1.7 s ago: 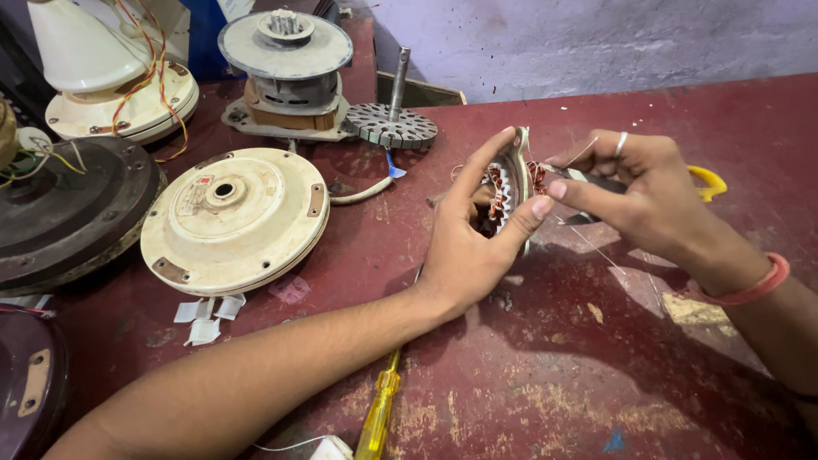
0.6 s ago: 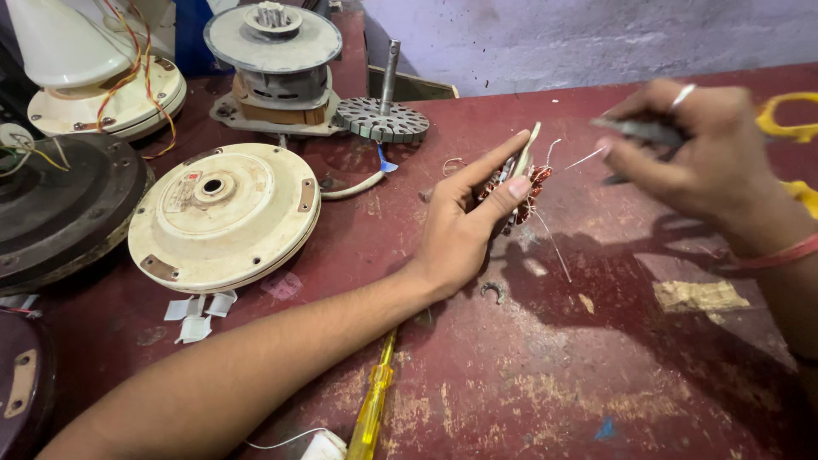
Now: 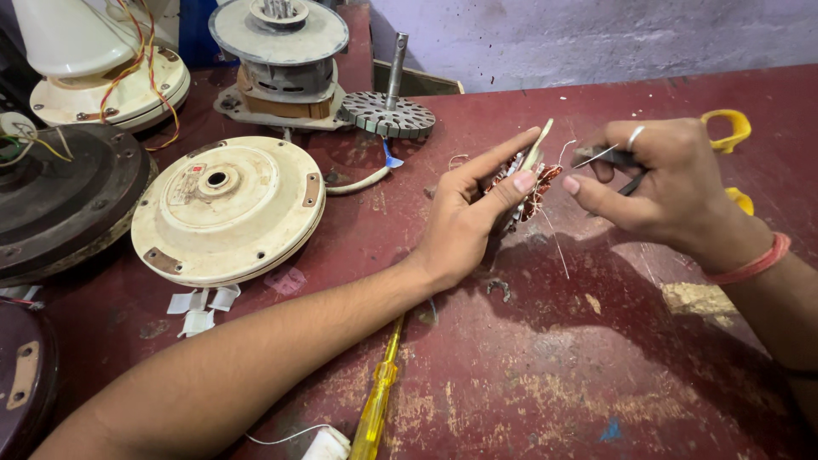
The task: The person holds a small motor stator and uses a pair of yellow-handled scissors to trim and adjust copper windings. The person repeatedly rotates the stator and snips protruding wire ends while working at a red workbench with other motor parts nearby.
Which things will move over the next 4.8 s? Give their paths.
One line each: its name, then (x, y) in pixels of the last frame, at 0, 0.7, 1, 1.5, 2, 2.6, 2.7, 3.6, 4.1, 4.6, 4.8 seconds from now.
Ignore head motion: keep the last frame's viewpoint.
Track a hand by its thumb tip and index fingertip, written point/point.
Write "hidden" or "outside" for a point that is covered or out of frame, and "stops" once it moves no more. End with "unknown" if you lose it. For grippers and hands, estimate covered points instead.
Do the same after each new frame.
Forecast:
small motor stator with copper windings: (524, 187) (528, 194) (531, 199) (524, 195) (492, 201) (491, 205) (489, 206) (490, 203) (490, 203) (495, 205) (498, 206)
yellow-handled scissors: (665, 162) (688, 147) (701, 146) (730, 150) (684, 145) (650, 160) (649, 159) (663, 158) (659, 166) (709, 162) (708, 173)
left hand: (528, 178)/(539, 133) (530, 177)/(549, 140) (535, 180)/(555, 148) (531, 168)/(547, 147) (497, 180)/(525, 163) (502, 186)/(529, 170) (502, 184)/(528, 169) (500, 182)/(530, 168) (499, 183)/(529, 172) (505, 182)/(528, 169) (509, 184)/(530, 172)
right hand: (578, 177)/(605, 183) (563, 194)/(590, 183) (561, 202)/(611, 192) (609, 204)/(641, 187) (561, 228)/(606, 190) (515, 219)/(553, 199) (515, 220)/(553, 200) (530, 216)/(569, 190) (516, 212)/(562, 199) (593, 240)/(623, 210) (599, 191)/(628, 179)

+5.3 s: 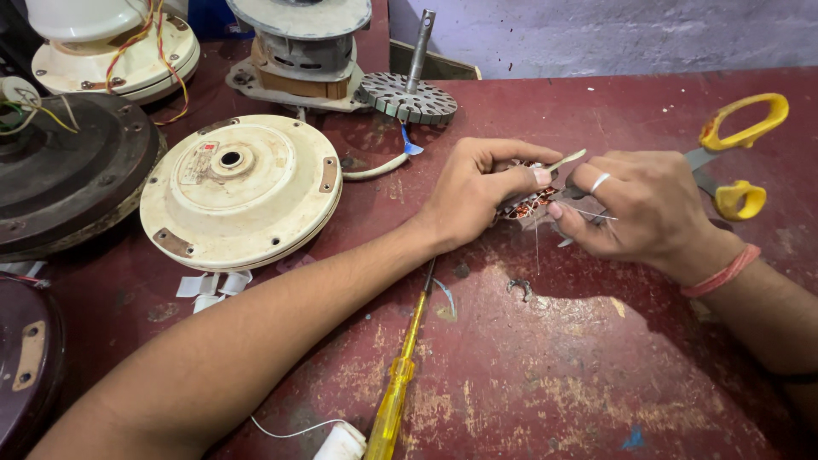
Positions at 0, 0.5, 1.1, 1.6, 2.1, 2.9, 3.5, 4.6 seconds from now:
small motor stator with copper windings: (524, 194) (527, 190) (508, 177) (503, 194) (508, 195) (517, 193) (534, 157) (568, 149)
yellow-handled scissors: (677, 172) (700, 168) (759, 154) (717, 168) (701, 188) (720, 186) hidden (711, 205)
left hand: (538, 177)/(559, 162) (535, 169)/(557, 153) (504, 128)/(536, 145) (518, 131)/(530, 159) (519, 126)/(539, 144) (515, 128)/(539, 138) (547, 112)/(545, 95) (609, 163)/(606, 86)
right hand: (552, 206)/(591, 201) (595, 188)/(614, 195) (629, 170)/(665, 162) (556, 186)/(604, 178) (553, 173)/(588, 198) (625, 117)/(640, 179) (629, 141)/(644, 192) (621, 139)/(630, 200)

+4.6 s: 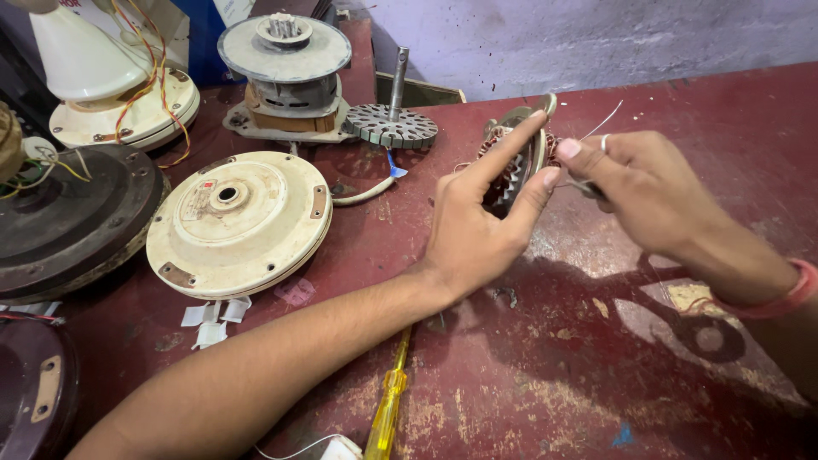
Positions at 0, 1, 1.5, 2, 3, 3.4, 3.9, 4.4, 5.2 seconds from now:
small motor stator with copper windings: (518, 164) (480, 182) (515, 205) (537, 194) (505, 140) (522, 139) (527, 135) (542, 137) (532, 152)
yellow-handled scissors: (645, 204) (728, 232) (719, 187) stops
left hand: (553, 174)/(543, 107) (436, 118)/(493, 127) (495, 158)/(510, 135) (517, 183)/(518, 130) (498, 122)/(495, 87) (523, 130)/(516, 87) (539, 129)/(534, 79) (556, 153)/(551, 78) (552, 169)/(540, 114)
right hand: (574, 150)/(589, 205) (568, 185)/(586, 174) (617, 226)/(624, 213) (660, 210)/(678, 208) (528, 126)/(525, 104) (539, 137)/(535, 120) (554, 129)/(552, 110) (584, 124)/(586, 97) (589, 104)/(591, 99)

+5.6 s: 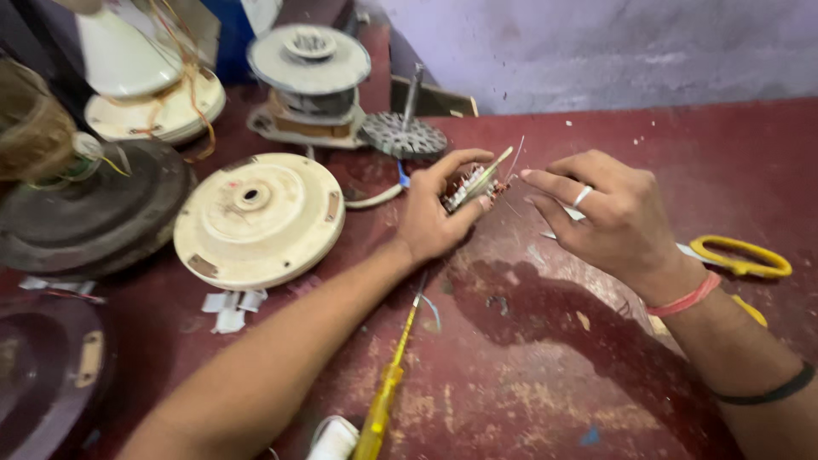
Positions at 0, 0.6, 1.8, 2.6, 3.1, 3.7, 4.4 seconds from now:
left hand: (485, 200)/(490, 157) (475, 214)/(491, 177) (488, 214)/(495, 179) stops
right hand: (531, 195)/(525, 180) (507, 212)/(496, 205) (512, 203)/(515, 216) (515, 215)/(503, 209) (503, 220)/(504, 207) (520, 208)/(522, 200) (506, 218)/(503, 207)

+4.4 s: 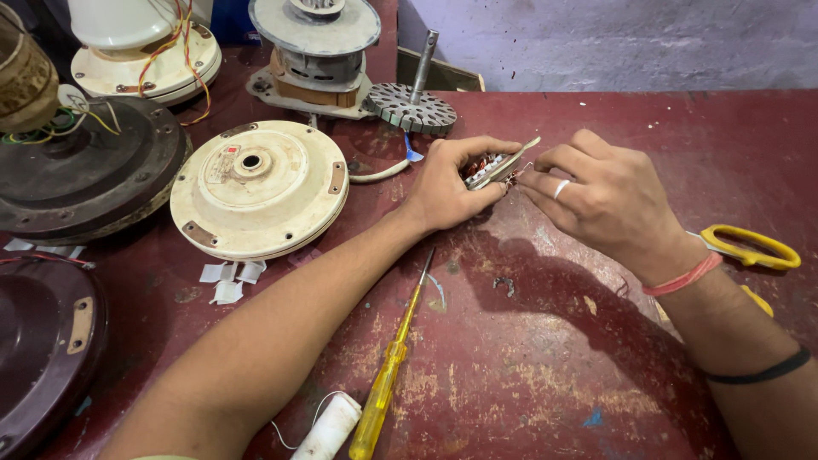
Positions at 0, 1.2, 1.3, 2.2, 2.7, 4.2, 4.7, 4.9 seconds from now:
right hand: (527, 191)/(525, 179) (530, 198)/(523, 186) (529, 198)/(520, 183) (538, 184)/(541, 172) (524, 199)/(523, 185) (526, 197)/(523, 185) (521, 199)/(529, 187) (523, 190)/(527, 200)

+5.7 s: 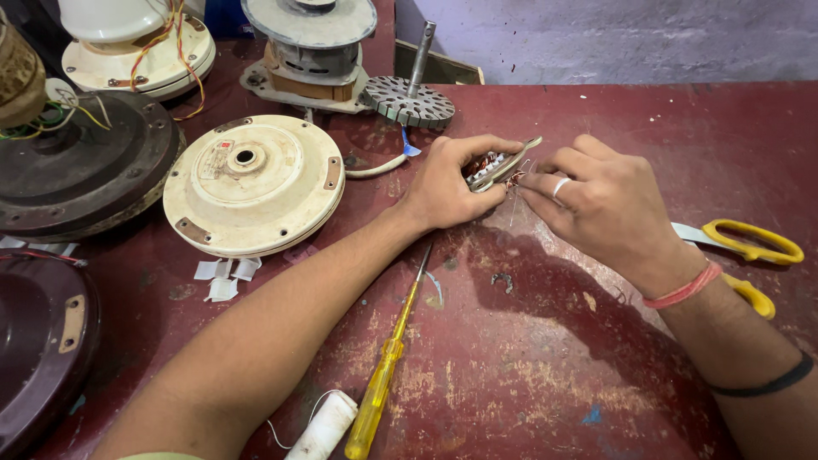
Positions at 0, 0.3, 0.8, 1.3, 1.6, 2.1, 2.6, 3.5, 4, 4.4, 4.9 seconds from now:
right hand: (525, 195)/(523, 181) (524, 198)/(529, 188) (534, 187)/(535, 193) (523, 197)/(524, 184) (519, 192)/(531, 189) (541, 179)/(545, 173) (523, 198)/(526, 188) (532, 192)/(532, 184) (528, 199)/(526, 187) (524, 188)/(524, 193) (532, 196)/(531, 184)

